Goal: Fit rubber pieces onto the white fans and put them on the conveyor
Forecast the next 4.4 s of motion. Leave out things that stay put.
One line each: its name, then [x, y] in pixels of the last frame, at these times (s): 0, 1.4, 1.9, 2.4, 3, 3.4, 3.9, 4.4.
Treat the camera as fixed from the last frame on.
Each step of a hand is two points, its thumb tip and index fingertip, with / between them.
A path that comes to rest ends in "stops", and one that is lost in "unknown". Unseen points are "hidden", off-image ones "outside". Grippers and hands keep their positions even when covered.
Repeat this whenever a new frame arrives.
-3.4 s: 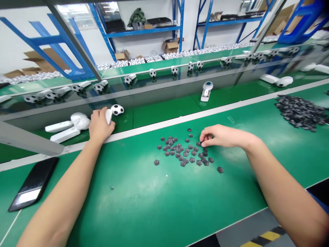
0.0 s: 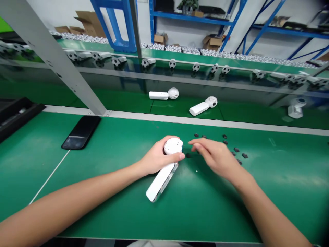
white handheld fan: [166, 168] [183, 150] [182, 153] [181, 153] [182, 142] [175, 141] stops
black rubber piece: hidden hidden hidden hidden hidden [191, 149] [182, 160] [185, 160]
left hand: [186, 156]/[181, 142] [182, 162]/[183, 136] [193, 176]/[185, 139] [191, 168]/[187, 145] [185, 162]/[189, 133] [180, 159]/[178, 135] [183, 163]/[184, 139] [179, 164]/[184, 139]
right hand: [196, 146]/[190, 147] [189, 158]/[189, 159] [181, 164]/[195, 171] [195, 156]/[193, 166] [194, 143]/[194, 144] [193, 154]/[189, 149] [182, 163]/[185, 166] [185, 163]/[188, 166]

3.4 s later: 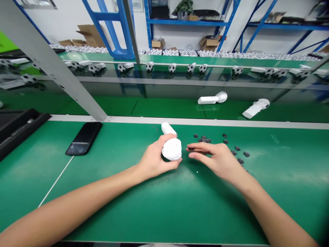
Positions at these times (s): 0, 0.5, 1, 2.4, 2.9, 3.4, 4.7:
white handheld fan: [171, 143] [174, 142] [174, 143] [172, 146] [171, 145] [168, 134] [171, 137]
black rubber piece: [189, 150] [181, 161] [183, 161] hidden hidden hidden hidden
black rubber piece: hidden hidden hidden hidden [195, 135] [180, 155] hidden
left hand: [180, 160]/[176, 136] [182, 164]/[182, 140] [179, 165]/[182, 141] [181, 168]/[179, 144] [180, 164]/[178, 143] [178, 160]/[180, 143] [179, 160]/[179, 153]
right hand: [191, 154]/[188, 150] [181, 164]/[184, 167] [183, 164]/[188, 167] [186, 160]/[179, 148] [197, 135]/[196, 135] [181, 157]/[183, 159] [199, 143]/[194, 145]

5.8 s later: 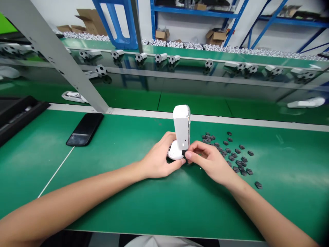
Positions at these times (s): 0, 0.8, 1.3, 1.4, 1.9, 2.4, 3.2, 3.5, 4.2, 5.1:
white handheld fan: [180, 134] [184, 137] [175, 130] [178, 130] [177, 91] [200, 93] stops
white handheld fan with blue center: [76, 97] [76, 97] [76, 97] [76, 97] [76, 97] [76, 97] [161, 95] [202, 149] [184, 160] [180, 159]
left hand: [183, 160]/[185, 141] [186, 161]/[187, 143] [181, 148]/[179, 143] [182, 147]/[180, 141] [175, 109]/[167, 98] [159, 92]/[159, 81] [165, 101]/[159, 98] [188, 130]/[190, 147] [186, 135]/[185, 135] [196, 151]/[188, 135]
right hand: [186, 153]/[189, 156] [182, 152]/[183, 157] [190, 152]/[179, 156] [197, 145]/[185, 148] [209, 133]/[204, 133] [212, 134]/[205, 134] [206, 148]/[206, 150] [201, 145]/[199, 146] [192, 150]/[192, 151] [206, 142]/[203, 147]

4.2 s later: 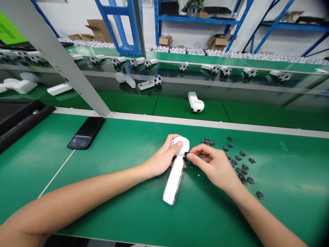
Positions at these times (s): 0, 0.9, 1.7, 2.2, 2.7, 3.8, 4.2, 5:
white handheld fan with blue center: [176, 168] [173, 167] [174, 166] [179, 175] [179, 174] [180, 174] stops
black rubber piece: hidden hidden [207, 147] [193, 152] [191, 155] [198, 146] [195, 151] [198, 150]
left hand: [184, 140]/[183, 140] [192, 158]/[186, 141] [189, 153]/[183, 140] [190, 157]/[191, 153] [187, 157]/[188, 157] [190, 156]/[185, 150] [195, 157]/[195, 152] [195, 162]/[189, 148]
right hand: [189, 156]/[190, 157] [204, 149]/[201, 153] [208, 151]/[208, 150] [195, 153]/[195, 156] [191, 156]/[195, 162] [199, 147]/[200, 151] [197, 152]/[199, 156] [200, 148]/[202, 156]

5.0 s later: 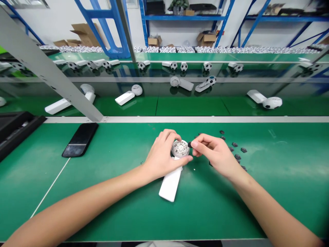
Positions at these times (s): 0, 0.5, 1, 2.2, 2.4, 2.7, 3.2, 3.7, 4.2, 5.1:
white handheld fan with blue center: [174, 169] [172, 155] [177, 147] [174, 142] [175, 146] [170, 144] [169, 140] [170, 141] stops
black rubber piece: [190, 145] [192, 145] [186, 153] hidden hidden hidden hidden hidden hidden hidden
black rubber piece: hidden hidden hidden hidden hidden hidden [190, 146] [187, 153] [182, 157] [180, 156]
left hand: [189, 157]/[182, 144] [180, 149]/[180, 128] [195, 169]/[183, 133] [180, 156]/[182, 129] [182, 163]/[186, 137] [180, 160]/[173, 134] [177, 156]/[169, 132] [176, 157]/[174, 132] [183, 168]/[179, 136] [183, 161]/[178, 138]
right hand: [191, 143]/[194, 151] [194, 144]/[195, 150] [183, 155]/[191, 161] [202, 138]/[197, 137] [201, 141]/[196, 140] [199, 142]/[199, 144] [191, 148]/[189, 147] [189, 156]/[184, 154] [182, 159]/[185, 162] [182, 156]/[182, 160]

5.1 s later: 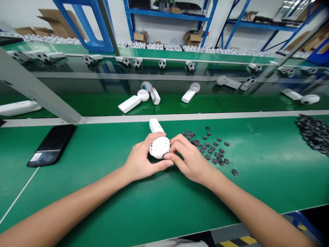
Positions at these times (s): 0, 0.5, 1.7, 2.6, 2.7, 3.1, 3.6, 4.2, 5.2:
white handheld fan with blue center: [158, 140] [151, 138] [156, 132] [159, 134] [159, 133] [160, 135] [167, 141] [149, 86] [172, 97]
white handheld fan: [21, 108] [21, 108] [21, 108] [21, 108] [21, 108] [21, 108] [21, 108] [21, 108] [135, 98]
black rubber piece: hidden [209, 134] [164, 155] hidden hidden hidden hidden hidden hidden
black rubber piece: hidden hidden hidden [183, 135] [181, 135] [164, 153] hidden hidden hidden
left hand: [170, 160]/[164, 137] [158, 148]/[156, 133] [173, 168]/[168, 144] [163, 156]/[162, 135] [163, 156]/[156, 126] [166, 160]/[165, 144] [165, 163]/[166, 147] [157, 99]/[153, 98] [143, 105]/[135, 98]
right hand: [168, 155]/[169, 159] [213, 135]/[210, 134] [161, 158]/[171, 161] [184, 135]/[183, 136] [182, 136]/[181, 137] [164, 151]/[168, 154] [162, 156]/[169, 157] [197, 125]/[193, 125] [192, 134]/[188, 135]

